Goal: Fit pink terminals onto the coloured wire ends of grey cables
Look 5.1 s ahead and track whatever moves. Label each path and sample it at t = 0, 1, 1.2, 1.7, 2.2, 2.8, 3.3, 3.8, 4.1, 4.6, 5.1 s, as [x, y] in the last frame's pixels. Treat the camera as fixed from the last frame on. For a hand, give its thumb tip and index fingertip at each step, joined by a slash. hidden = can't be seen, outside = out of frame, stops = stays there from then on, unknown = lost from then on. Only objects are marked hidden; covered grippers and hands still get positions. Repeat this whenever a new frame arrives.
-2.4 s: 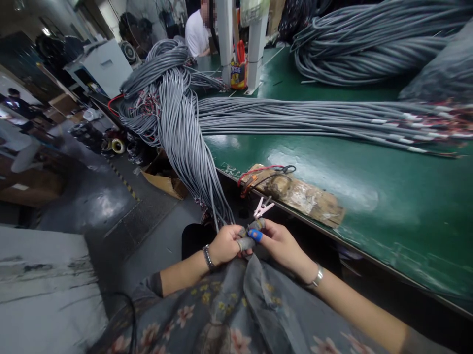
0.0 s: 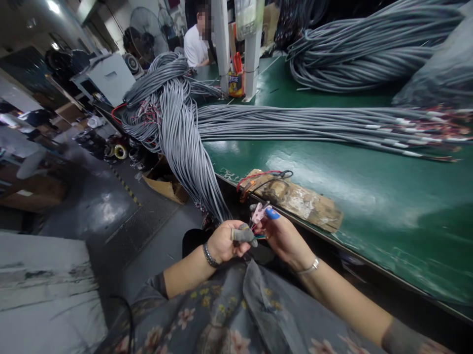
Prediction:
left hand: [254, 234]/[247, 237] [256, 233]/[246, 240] [256, 229]/[247, 240] [259, 230]/[250, 239] [255, 232]/[248, 240] [257, 233]/[249, 241] [254, 232]/[247, 242] [257, 230]/[251, 237] [254, 230]/[247, 240] [262, 242]/[250, 245] [259, 239]/[250, 248]
right hand: [265, 207]/[255, 215] [266, 208]/[256, 212] [270, 208]/[261, 221] [270, 205]/[255, 211] [271, 214]/[255, 222] [249, 231]/[254, 233] [270, 208]/[259, 216] [271, 206]/[259, 214] [276, 208]/[258, 219] [251, 235]/[253, 236] [251, 232]/[255, 237]

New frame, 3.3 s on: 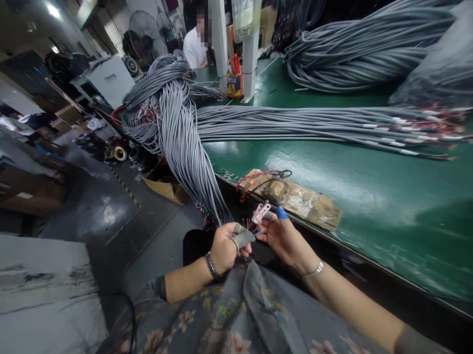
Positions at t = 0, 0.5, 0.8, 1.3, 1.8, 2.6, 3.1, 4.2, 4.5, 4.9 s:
left hand: [254, 231]/[247, 242] [257, 229]/[251, 237] [254, 230]/[247, 240] [262, 242]/[250, 245] [259, 238]/[250, 248] [268, 249]/[255, 252] [249, 231]/[245, 240] [257, 229]/[251, 237] [253, 233]/[248, 241] [252, 228]/[248, 238]
right hand: [270, 207]/[259, 215] [270, 206]/[258, 214] [275, 208]/[258, 219] [251, 234]/[253, 236] [251, 232]/[255, 236] [250, 230]/[256, 237] [259, 217]/[260, 227] [265, 203]/[255, 216] [271, 201]/[253, 213] [266, 205]/[255, 211]

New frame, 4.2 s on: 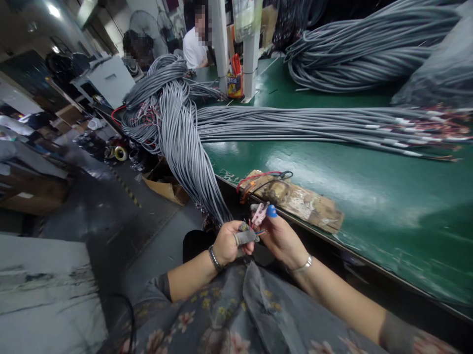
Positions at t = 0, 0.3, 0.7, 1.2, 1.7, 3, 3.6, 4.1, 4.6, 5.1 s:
left hand: [258, 231]/[251, 239] [254, 235]/[249, 243] [253, 230]/[248, 240] [252, 230]/[249, 239] [257, 235]/[248, 244] [262, 249]/[252, 254] [247, 232]/[242, 239] [245, 230]/[239, 238] [254, 231]/[248, 238] [258, 231]/[251, 237]
right hand: [266, 205]/[256, 217] [272, 202]/[254, 215] [267, 207]/[256, 212] [272, 205]/[252, 212] [268, 215]/[253, 229] [247, 241]/[252, 245] [251, 235]/[255, 242] [249, 244]/[254, 245] [271, 206]/[257, 217] [271, 204]/[255, 211]

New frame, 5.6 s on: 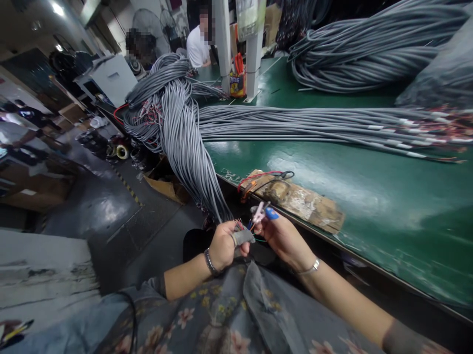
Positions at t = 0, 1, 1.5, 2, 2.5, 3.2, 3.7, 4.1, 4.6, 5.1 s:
right hand: [266, 208]/[256, 214] [273, 205]/[257, 210] [267, 207]/[256, 214] [270, 202]/[256, 209] [278, 204]/[255, 213] [251, 233]/[254, 236] [251, 232]/[256, 235] [271, 205]/[257, 214] [278, 205]/[257, 213] [267, 208]/[258, 213]

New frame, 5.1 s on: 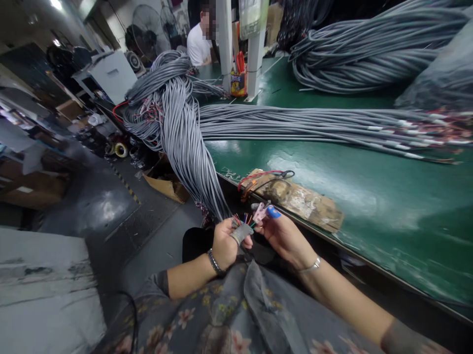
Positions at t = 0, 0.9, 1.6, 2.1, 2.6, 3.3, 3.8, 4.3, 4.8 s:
grey cable with coloured wire ends: [242, 227] [237, 224] [245, 226] [233, 240] [236, 244] hidden hidden hidden hidden
bunch of grey cables: hidden hidden hidden hidden hidden [233, 139] [239, 152] [292, 158] [295, 160]
left hand: [248, 224]/[245, 232] [244, 225]/[241, 228] [248, 228]/[249, 229] [228, 247]/[228, 244] [233, 168]/[233, 159] [240, 142]/[231, 131] [239, 162]/[231, 154] [290, 169]/[293, 149] [284, 169]/[294, 149]
right hand: [268, 207]/[258, 212] [268, 206]/[257, 209] [271, 206]/[259, 208] [277, 250]/[263, 242] [303, 175]/[296, 179] [309, 170]/[298, 175] [308, 172]/[302, 177] [309, 175]/[306, 177] [311, 171]/[305, 171]

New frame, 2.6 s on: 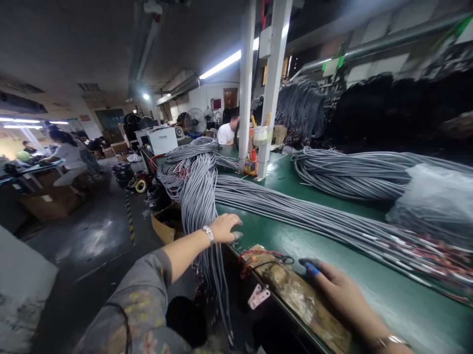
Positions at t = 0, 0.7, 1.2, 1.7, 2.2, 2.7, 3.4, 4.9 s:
bunch of grey cables: hidden [243, 208] [246, 221] [297, 244] [299, 247] [298, 229] [318, 287] [213, 313]
left hand: [239, 235]/[240, 226] [249, 212]/[242, 200] [245, 231]/[239, 220] [294, 254]/[297, 235] [288, 253]/[298, 235] [287, 236]/[300, 216] [302, 288]/[313, 281] [234, 332]/[235, 339]
right hand: [305, 265]/[299, 268] [310, 262]/[301, 265] [309, 264]/[304, 267] [311, 267]/[309, 269] [313, 265]/[308, 262] [318, 264]/[312, 257] unknown

